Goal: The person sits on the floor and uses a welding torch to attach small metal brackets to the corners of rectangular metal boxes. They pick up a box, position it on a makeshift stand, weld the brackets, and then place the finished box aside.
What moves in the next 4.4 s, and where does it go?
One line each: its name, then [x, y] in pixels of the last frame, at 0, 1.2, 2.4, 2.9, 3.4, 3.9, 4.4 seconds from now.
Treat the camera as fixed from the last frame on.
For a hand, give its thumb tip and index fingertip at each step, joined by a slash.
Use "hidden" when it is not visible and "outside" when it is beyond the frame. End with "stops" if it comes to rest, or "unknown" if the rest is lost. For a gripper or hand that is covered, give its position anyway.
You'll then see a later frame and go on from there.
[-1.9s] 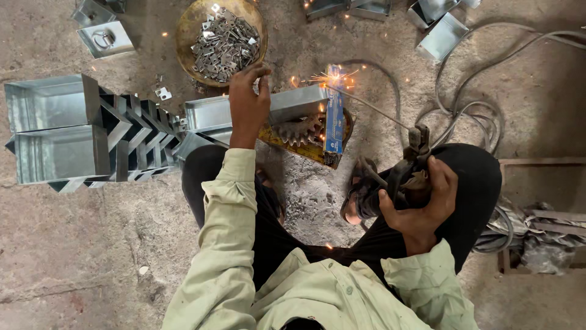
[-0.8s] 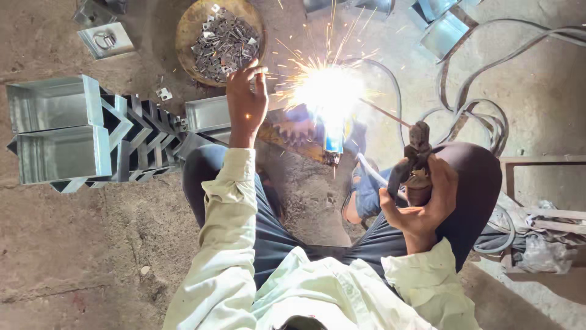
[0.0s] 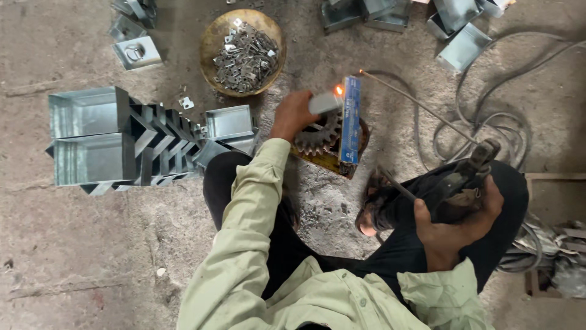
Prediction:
welding electrode holder with rod: [461, 182] [412, 194] [410, 186] [408, 182] [424, 183] [459, 184] [532, 209]
rectangular metal box: [320, 105] [300, 102] [299, 97] [299, 97] [302, 98] [285, 117] hidden
left hand: [319, 112]/[311, 97] [296, 100]/[300, 101] [296, 95]/[298, 100] [297, 96]/[300, 101] [300, 99]/[299, 104] [281, 97]/[279, 99] [254, 31]/[250, 25]
right hand: [421, 198]/[489, 181] [388, 213]/[430, 183] [386, 203]/[427, 175] [385, 202]/[427, 174] [394, 200]/[445, 178] [415, 198]/[490, 182] [480, 199]/[567, 210]

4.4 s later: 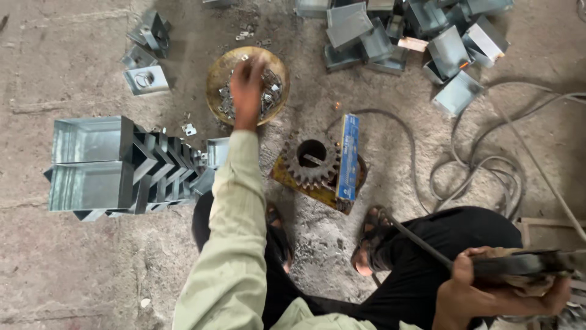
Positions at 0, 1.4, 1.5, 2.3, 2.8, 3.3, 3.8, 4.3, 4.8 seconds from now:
welding electrode holder with rod: [522, 269] [472, 221] [470, 220] [443, 192] [421, 201] [412, 195] [411, 194] [410, 192] [423, 195]
rectangular metal box: [219, 152] [247, 158] [248, 143] [328, 132] [322, 128] [312, 127] stops
left hand: [260, 63]/[257, 57] [254, 171]/[252, 174] [246, 148]/[243, 152] [317, 137]/[325, 119] [314, 135]/[315, 106] [281, 85]/[279, 72] [279, 82]/[276, 74] [279, 83]/[277, 75] [286, 84]/[285, 77]
right hand: [470, 252]/[557, 274] [422, 231]/[501, 225] [420, 228]/[494, 226] [408, 203]/[462, 179] [392, 211]/[431, 180] [385, 206]/[422, 177] [386, 204]/[421, 176] [383, 203]/[419, 178] [394, 202]/[436, 176]

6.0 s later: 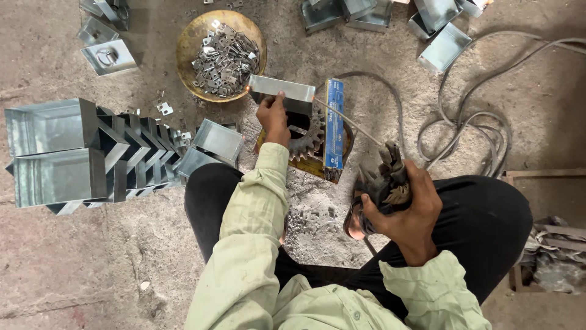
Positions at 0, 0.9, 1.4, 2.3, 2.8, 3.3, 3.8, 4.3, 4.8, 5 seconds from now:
welding electrode holder with rod: [390, 182] [392, 181] [392, 177] [407, 179] [406, 178] [395, 175] stops
rectangular metal box: [282, 93] [283, 95] [280, 92] [282, 102] [282, 103] [297, 111] [289, 114] stops
left hand: [282, 92]/[280, 97] [255, 97]/[263, 100] [254, 98]/[259, 96] [284, 86]/[288, 91] [285, 99]/[291, 87] [289, 78]/[286, 67] [254, 78]/[248, 72] [252, 80]/[250, 75] [255, 78]/[251, 71] [243, 75]/[241, 59]
right hand: [367, 193]/[401, 158] [369, 194]/[400, 160] [369, 194]/[402, 160] [379, 190]/[416, 159] [378, 190]/[414, 159] [370, 186]/[404, 157] [369, 187]/[402, 158] [366, 187]/[399, 158] [368, 189]/[401, 160] [371, 191]/[397, 161]

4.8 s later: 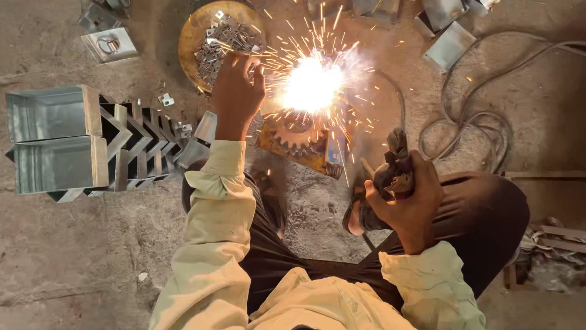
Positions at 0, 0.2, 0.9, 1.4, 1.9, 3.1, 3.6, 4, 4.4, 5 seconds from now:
welding electrode holder with rod: [395, 167] [397, 166] [410, 166] [403, 168] [395, 168] [394, 168] [394, 167] [440, 162] [380, 178] [394, 167]
rectangular metal box: [291, 105] [295, 103] [305, 100] [288, 74] [287, 87] stops
left hand: [258, 68]/[254, 61] [246, 65]/[244, 49] [303, 102]/[287, 65] [288, 78]/[286, 77] [286, 88]/[292, 92] [288, 91]/[293, 94] stops
right hand: [371, 182]/[405, 153] [374, 184]/[401, 154] [380, 176]/[419, 149] [376, 179]/[416, 150] [370, 182]/[405, 149] [369, 180]/[404, 152] [369, 180]/[402, 152] [446, 152]/[457, 150] [362, 196]/[396, 163] [372, 187]/[412, 155]

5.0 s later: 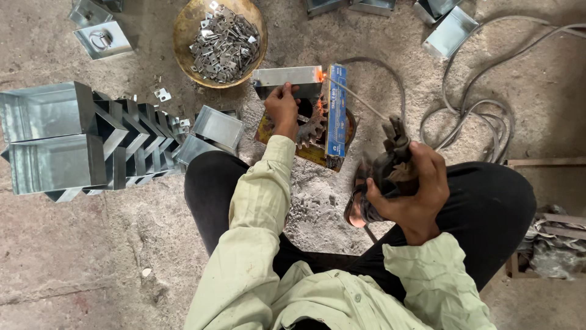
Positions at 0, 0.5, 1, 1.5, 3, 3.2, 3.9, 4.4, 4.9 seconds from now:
welding electrode holder with rod: [395, 158] [392, 154] [393, 154] [395, 154] [394, 151] [393, 151] [393, 150] [396, 151] [420, 149]
right hand: [372, 178]/[413, 144] [369, 177]/[408, 143] [366, 178]/[405, 142] [372, 174]/[414, 142] [371, 173]/[410, 140] [370, 173]/[408, 140] [370, 172]/[412, 140] [370, 174]/[410, 140] [385, 167]/[437, 138]

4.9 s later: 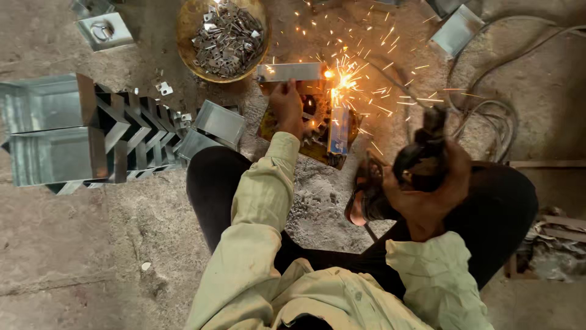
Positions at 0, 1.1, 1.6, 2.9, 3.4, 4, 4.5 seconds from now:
welding electrode holder with rod: [424, 151] [493, 161] [451, 147] [471, 89] [504, 5] [389, 76] [441, 100]
rectangular metal box: [291, 77] outside hidden hidden hidden hidden hidden
rectangular metal box: [220, 123] [220, 123] [224, 121] [224, 169] [226, 171] [195, 96] [294, 100]
left hand: [292, 79]/[298, 83] outside [243, 133]/[242, 129] [260, 161]/[244, 166] [240, 171]/[235, 170] [236, 115]/[221, 100] [291, 106]/[285, 77]
right hand: [387, 168]/[442, 141] [440, 171]/[524, 162] [409, 162]/[483, 141] [437, 86]/[495, 76] [463, 11]/outside [368, 83]/[401, 63] [436, 95]/[449, 86]

